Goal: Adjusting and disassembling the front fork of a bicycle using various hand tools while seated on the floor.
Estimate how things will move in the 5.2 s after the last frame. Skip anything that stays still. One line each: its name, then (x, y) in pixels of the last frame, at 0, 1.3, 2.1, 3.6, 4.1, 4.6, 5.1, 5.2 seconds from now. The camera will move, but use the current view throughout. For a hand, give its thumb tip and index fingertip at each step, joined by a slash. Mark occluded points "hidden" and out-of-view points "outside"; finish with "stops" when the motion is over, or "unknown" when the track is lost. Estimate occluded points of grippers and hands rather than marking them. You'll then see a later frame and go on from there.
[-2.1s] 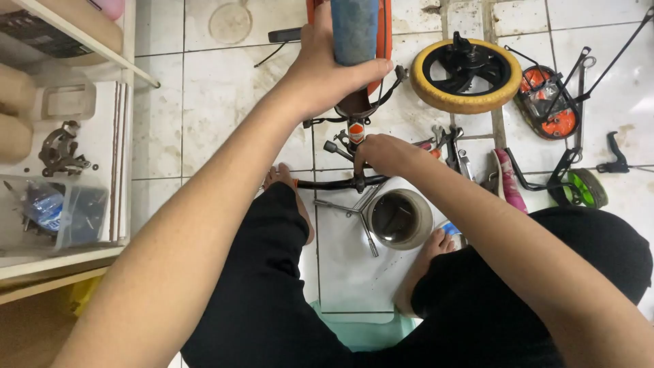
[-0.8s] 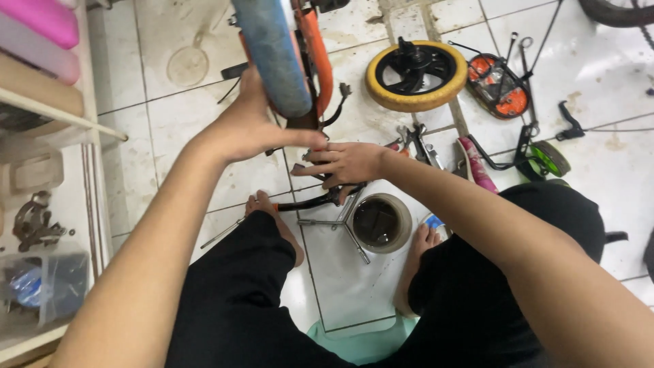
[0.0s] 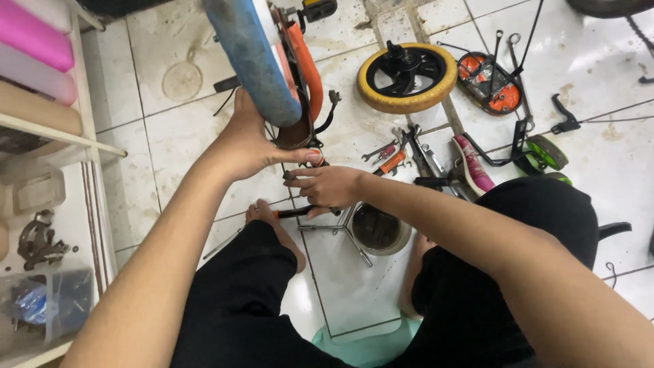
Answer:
small orange and black bicycle with blue tire: (289, 107) (295, 135) (303, 142) stops
dark Y-shaped socket wrench: (315, 187) (325, 201) (325, 194) (317, 190) (322, 187) (324, 189) stops
left hand: (325, 161)/(270, 82) (302, 168)/(278, 127) (259, 169)/(224, 139) (311, 207)/(332, 206) (293, 175)/(304, 178) (294, 165)/(301, 164) (303, 153)/(304, 152) (302, 156)/(304, 154)
right hand: (305, 219)/(316, 197) (321, 206)/(329, 193) (323, 201)/(332, 190) (325, 192)/(332, 193) (329, 204)/(327, 188) (350, 188)/(343, 178) (335, 195)/(335, 181) (336, 197)/(334, 183)

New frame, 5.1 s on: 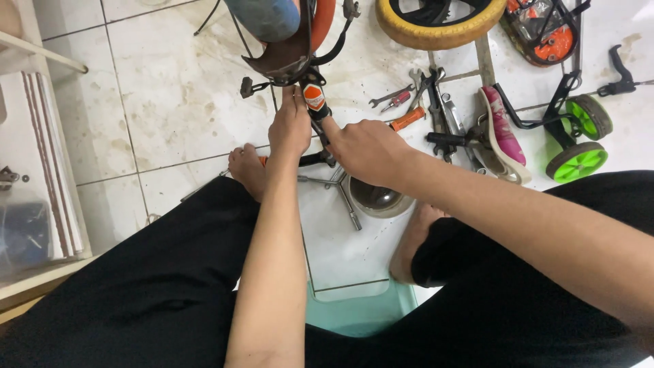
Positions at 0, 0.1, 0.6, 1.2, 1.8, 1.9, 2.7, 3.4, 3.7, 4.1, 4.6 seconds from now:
small orange and black bicycle with blue tire: (296, 66) (297, 67) (299, 63) (291, 45) (300, 46) (307, 47) (301, 42) (305, 42) stops
dark Y-shaped socket wrench: (323, 138) (324, 139) (332, 139) (331, 134) (334, 129) (336, 129) (338, 130) (344, 125) stops
left hand: (299, 86)/(301, 85) (298, 89)/(300, 87) (306, 97)/(306, 105) (300, 97)/(297, 94) (312, 97)/(333, 95) (316, 96)/(331, 98) (317, 98)/(328, 95) (315, 91)/(348, 112) stops
right hand: (336, 144)/(337, 127) (337, 146)/(336, 129) (359, 145)/(362, 130) (432, 147)/(433, 145) (444, 168)/(460, 158) (434, 174)/(455, 161) (425, 155)/(442, 152) (428, 126)/(436, 106) (424, 124)/(430, 118) (431, 122)/(433, 102) (424, 120)/(429, 106)

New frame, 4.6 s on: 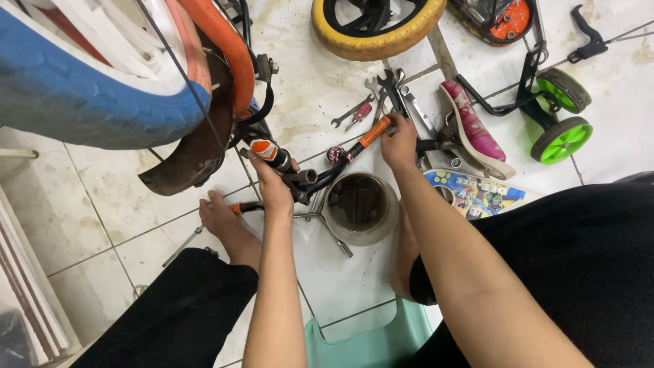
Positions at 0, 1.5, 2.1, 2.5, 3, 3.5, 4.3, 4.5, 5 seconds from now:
small orange and black bicycle with blue tire: (220, 110) (227, 117) (219, 136) stops
dark Y-shaped socket wrench: (292, 179) (283, 192) (264, 184) (279, 198) (277, 203) (274, 183) (275, 192) stops
left hand: (248, 151)/(295, 164) (254, 161)/(257, 153) (250, 190)/(219, 163) (273, 194)/(256, 192) (260, 209)/(248, 218) (287, 221)/(298, 222) (277, 213)/(299, 209) (273, 211)/(300, 209) (272, 208)/(303, 208)
right hand: (388, 133)/(390, 116) (257, 163)/(277, 182) (279, 200)/(289, 196) (300, 197)/(303, 186) (292, 207)/(293, 189) (274, 200)/(292, 180) (272, 202)/(286, 189) (274, 201)/(290, 188) (276, 199)/(296, 190)

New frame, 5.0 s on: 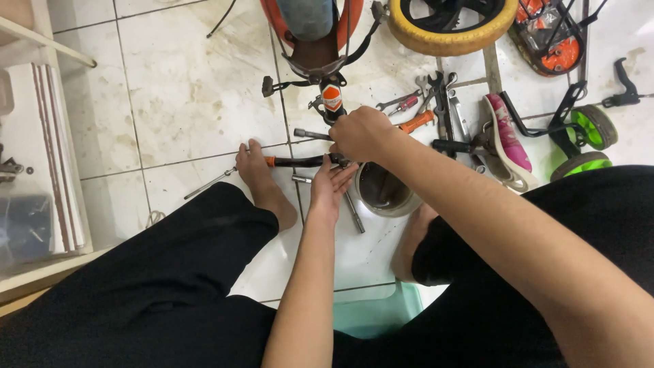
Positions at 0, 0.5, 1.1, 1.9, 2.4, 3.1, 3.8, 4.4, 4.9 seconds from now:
left hand: (324, 155)/(348, 165) (324, 151)/(343, 163) (338, 167)/(345, 164) (343, 172)/(349, 167) (345, 172)/(352, 168) (351, 170)/(354, 167) (353, 166)/(352, 167) (352, 167)/(351, 169) (349, 177)/(346, 177)
right hand: (333, 146)/(351, 144) (332, 143)/(343, 150) (332, 127)/(335, 119) (360, 147)/(325, 137) (354, 166)/(324, 138) (329, 167)/(336, 133) (328, 144)/(336, 142) (332, 159)/(342, 144) (333, 166)/(347, 160)

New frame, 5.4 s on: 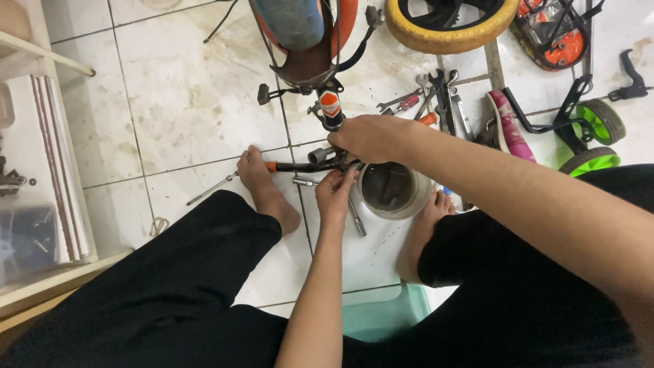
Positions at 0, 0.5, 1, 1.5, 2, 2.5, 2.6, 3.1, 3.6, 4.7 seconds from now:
dark Y-shaped socket wrench: (342, 149) (333, 153) (336, 144) (335, 135) (336, 143) (340, 146) (341, 148) (341, 154) stops
left hand: (354, 170)/(350, 169) (353, 169)/(350, 168) (337, 181)/(350, 169) (314, 175)/(325, 172) (291, 121)/(311, 135) (312, 145)/(288, 147) (311, 148)/(291, 148) (306, 147)/(291, 137) (308, 133)/(284, 131) (308, 122)/(287, 127)
right hand: (348, 161)/(352, 149) (334, 160)/(344, 152) (335, 157)/(344, 148) (334, 150)/(345, 140) (335, 156)/(343, 145) (355, 146)/(376, 140) (355, 149)/(379, 144) (357, 154)/(379, 158) (365, 166)/(376, 166) (363, 178)/(372, 183)

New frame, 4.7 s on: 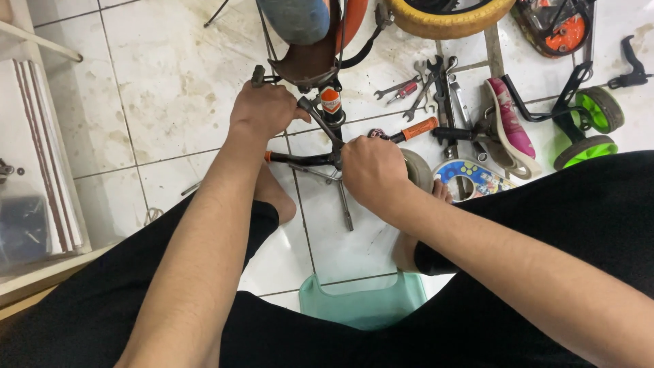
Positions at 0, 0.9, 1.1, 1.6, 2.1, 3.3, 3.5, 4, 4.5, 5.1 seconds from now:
left hand: (301, 107)/(281, 112) (324, 127)/(310, 102) (326, 127)/(312, 106) (313, 146)/(303, 147) (356, 158)/(338, 171) (295, 193)/(279, 188) (281, 154)/(273, 144) (322, 136)/(317, 119) (310, 150)/(295, 145) (284, 166)/(276, 171)
right hand: (358, 164)/(367, 169) (336, 120)/(351, 141) (345, 114)/(353, 139) (359, 87)/(356, 115) (366, 61)/(350, 88) (330, 151)/(337, 164) (342, 159)/(349, 167) (339, 151)/(355, 164) (344, 151)/(349, 150) (331, 154)/(338, 153)

